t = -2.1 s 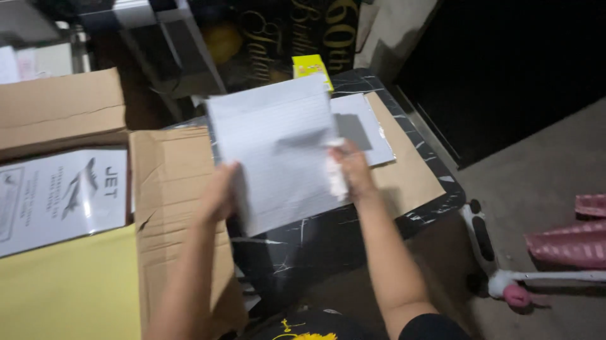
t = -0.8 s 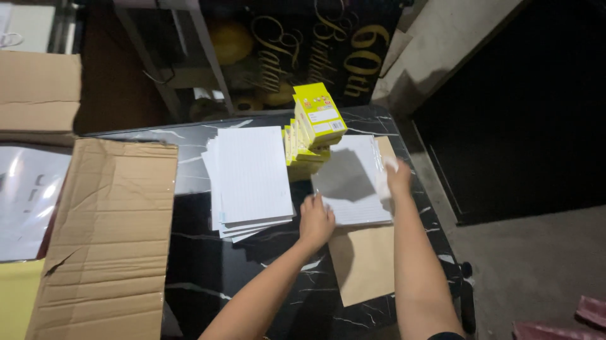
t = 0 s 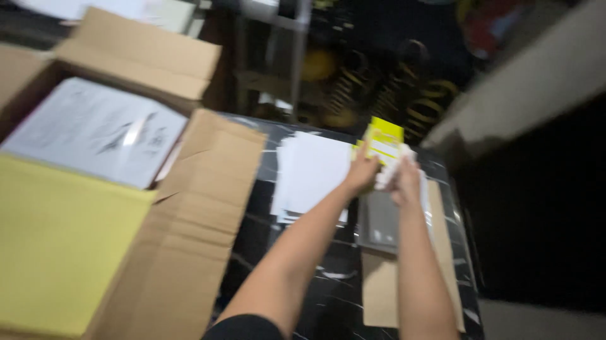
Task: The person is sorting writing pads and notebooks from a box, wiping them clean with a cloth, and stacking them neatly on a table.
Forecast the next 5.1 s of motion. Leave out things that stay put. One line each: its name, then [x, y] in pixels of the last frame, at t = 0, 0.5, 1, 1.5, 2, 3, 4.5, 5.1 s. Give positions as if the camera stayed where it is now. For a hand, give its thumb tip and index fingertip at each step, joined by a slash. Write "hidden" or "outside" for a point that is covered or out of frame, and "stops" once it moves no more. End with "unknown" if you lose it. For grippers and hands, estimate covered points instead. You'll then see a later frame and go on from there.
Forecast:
white cloth: [396, 166] [258, 134] [145, 169] [157, 164] [228, 143] [195, 175] [249, 186] [191, 198]
plastic-wrapped writing pad: [99, 132] [99, 132] [112, 123] [120, 124] [184, 144] [232, 204] [233, 166] [228, 156]
left hand: [377, 157]/[369, 140] [197, 130]/[198, 122] [145, 168]/[138, 149] [140, 168]/[136, 148] [62, 155]/[72, 139] [177, 209]/[183, 188] [171, 184]/[190, 174] [174, 188]/[204, 178]
right hand: [404, 157]/[395, 155] [271, 125]/[263, 128] [149, 148]/[151, 142] [167, 143]/[163, 140] [250, 118]/[236, 106] [203, 167]/[212, 143] [249, 183]/[266, 161] [197, 190]/[198, 169]

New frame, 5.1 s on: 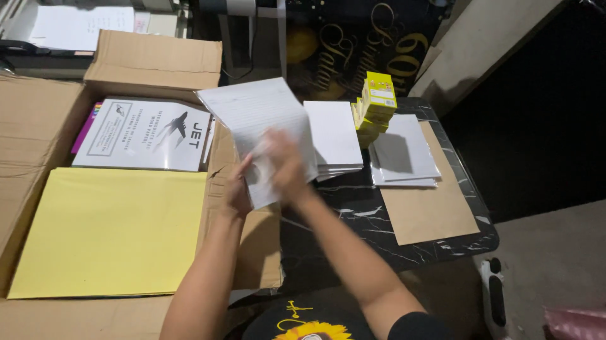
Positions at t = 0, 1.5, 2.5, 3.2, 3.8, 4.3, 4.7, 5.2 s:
white cloth: [267, 161] [308, 155] [369, 142] [311, 113] [265, 152] [288, 157] [338, 152] [267, 171]
plastic-wrapped writing pad: [263, 137] [269, 141] [303, 144] [297, 158] [293, 148] [291, 139] [281, 129] [282, 116]
left hand: [248, 158]/[264, 149] [252, 155]/[265, 148] [263, 135]/[270, 133] [267, 148]/[274, 144] [259, 147]/[265, 136] [258, 142]/[263, 136] [242, 127]/[251, 124] [261, 156]/[268, 152]
right hand: [270, 153]/[266, 136] [321, 136]/[322, 118] [357, 137]/[348, 127] [306, 117]/[315, 87] [276, 154]/[273, 121] [284, 171]/[296, 142] [346, 127]/[340, 134] [280, 175]/[279, 161]

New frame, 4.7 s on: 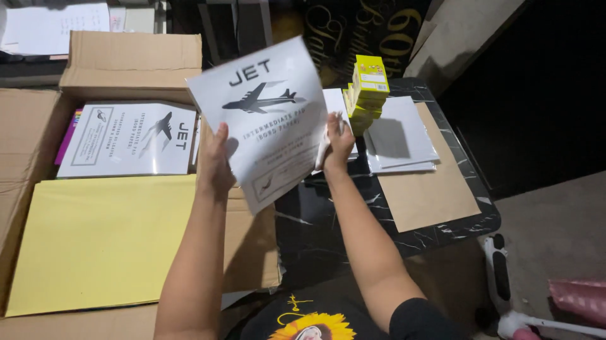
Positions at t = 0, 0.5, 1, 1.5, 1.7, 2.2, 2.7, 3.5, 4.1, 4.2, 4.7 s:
white cloth: [327, 142] [252, 168] [301, 128] [301, 104] [316, 137] [404, 151] [498, 167] [428, 130] [440, 123] [419, 114] [245, 129]
plastic-wrapped writing pad: [265, 123] [267, 109] [270, 118] [287, 142] [284, 137] [409, 102] [478, 123] [405, 122] [395, 130] stops
left hand: [224, 124]/[234, 119] [248, 153]/[255, 148] [258, 149]/[257, 132] [273, 159]/[278, 143] [272, 145]/[273, 129] [377, 170]/[362, 124] [398, 158]/[396, 150] [364, 155]/[354, 153] [375, 139]/[375, 128] [326, 125]/[328, 120] [205, 162]/[189, 148]
right hand: [332, 114]/[328, 122] [265, 170]/[263, 156] [305, 130]/[317, 112] [306, 106]/[300, 102] [322, 134]/[312, 136] [378, 155]/[365, 148] [488, 141]/[481, 137] [425, 132]/[429, 124] [433, 128]/[444, 120] [413, 117]/[421, 106] [246, 136]/[240, 118]

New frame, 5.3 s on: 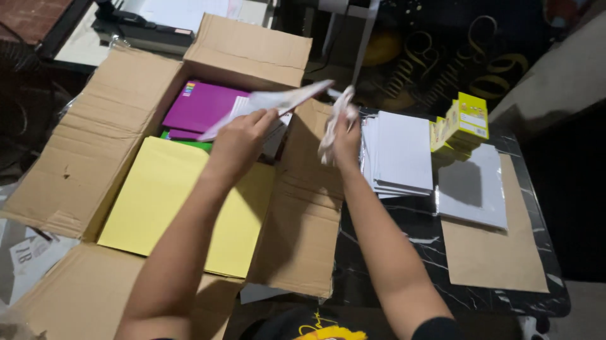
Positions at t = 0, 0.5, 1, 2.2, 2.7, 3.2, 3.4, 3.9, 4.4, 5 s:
white cloth: [336, 123] [386, 91] [346, 99] [296, 131] [287, 170] [342, 111] [303, 156] [310, 164] [399, 134] [396, 172]
plastic-wrapped writing pad: [265, 111] [310, 131] [310, 167] [306, 159] [300, 148] [300, 160] [309, 173] [313, 165] [358, 156] [305, 146]
left hand: [259, 127]/[273, 109] [288, 150]/[289, 127] [294, 159]/[298, 136] [285, 149]/[304, 131] [267, 164]/[281, 145] [301, 160]/[308, 146] [314, 151]/[327, 134] [311, 160]/[312, 141] [346, 146]/[349, 131] [284, 161]/[287, 156]
right hand: [343, 113]/[342, 108] [386, 86]/[379, 86] [331, 125]/[337, 105] [298, 144]/[305, 122] [285, 182]/[296, 151] [343, 129]/[339, 111] [311, 158]/[327, 127] [306, 166]/[312, 134] [382, 131]/[381, 120] [395, 158]/[389, 153]

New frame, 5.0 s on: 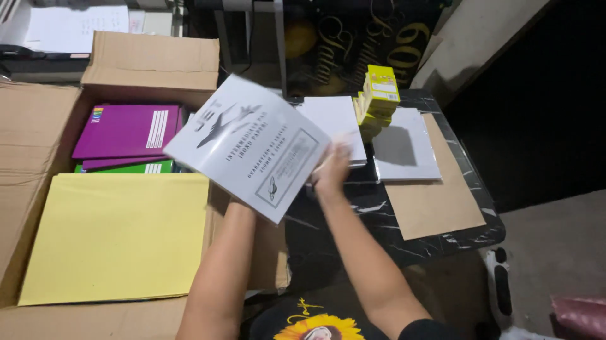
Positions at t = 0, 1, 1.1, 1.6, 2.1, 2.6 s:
white cloth: [339, 151] [275, 107] [246, 146] [280, 160] [355, 202] [409, 231]
plastic-wrapped writing pad: [251, 146] [273, 160] [283, 151] [273, 129] [334, 149] [374, 163]
left hand: [230, 167]/[233, 161] [214, 161]/[223, 153] [219, 163]/[228, 154] [270, 142]/[280, 134] [325, 137]/[321, 112] [344, 168]/[341, 156]
right hand: [335, 138]/[328, 135] [274, 127]/[278, 109] [249, 143]/[248, 120] [272, 188]/[280, 153] [350, 156]/[346, 146] [415, 202]/[408, 193]

